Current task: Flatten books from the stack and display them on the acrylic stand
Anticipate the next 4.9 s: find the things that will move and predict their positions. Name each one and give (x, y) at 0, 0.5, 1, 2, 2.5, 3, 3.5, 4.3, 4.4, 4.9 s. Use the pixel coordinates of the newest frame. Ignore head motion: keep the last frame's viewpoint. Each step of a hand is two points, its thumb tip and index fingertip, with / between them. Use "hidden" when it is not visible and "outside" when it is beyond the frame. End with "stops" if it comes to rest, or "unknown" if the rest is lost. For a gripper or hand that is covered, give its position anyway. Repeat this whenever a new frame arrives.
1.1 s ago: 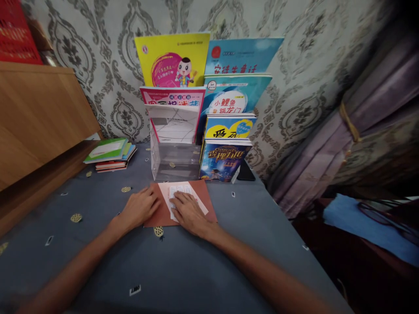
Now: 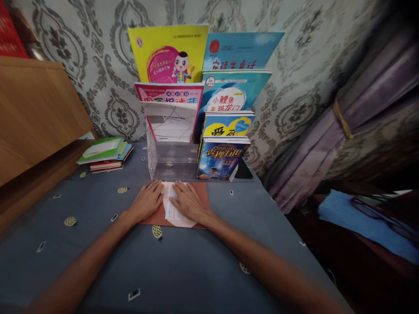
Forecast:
reddish-brown book with pale pink text panel: (175, 203) (177, 204) (177, 204) (177, 204) (180, 219) (169, 229) (170, 227) stops
left hand: (162, 194)/(165, 187) (161, 194)/(165, 187) (182, 201)/(185, 192) (157, 191)/(160, 184) (170, 199)/(166, 196) (181, 206)/(180, 192) (179, 206)/(182, 192) (179, 205)/(182, 194) (174, 201)/(177, 193) (158, 193)/(159, 194)
right hand: (171, 198)/(172, 186) (196, 196)/(194, 185) (196, 196)/(194, 186) (197, 197)/(195, 186) (203, 220)/(203, 208) (197, 247)/(196, 252) (182, 201)/(178, 189) (187, 197)/(185, 189) stops

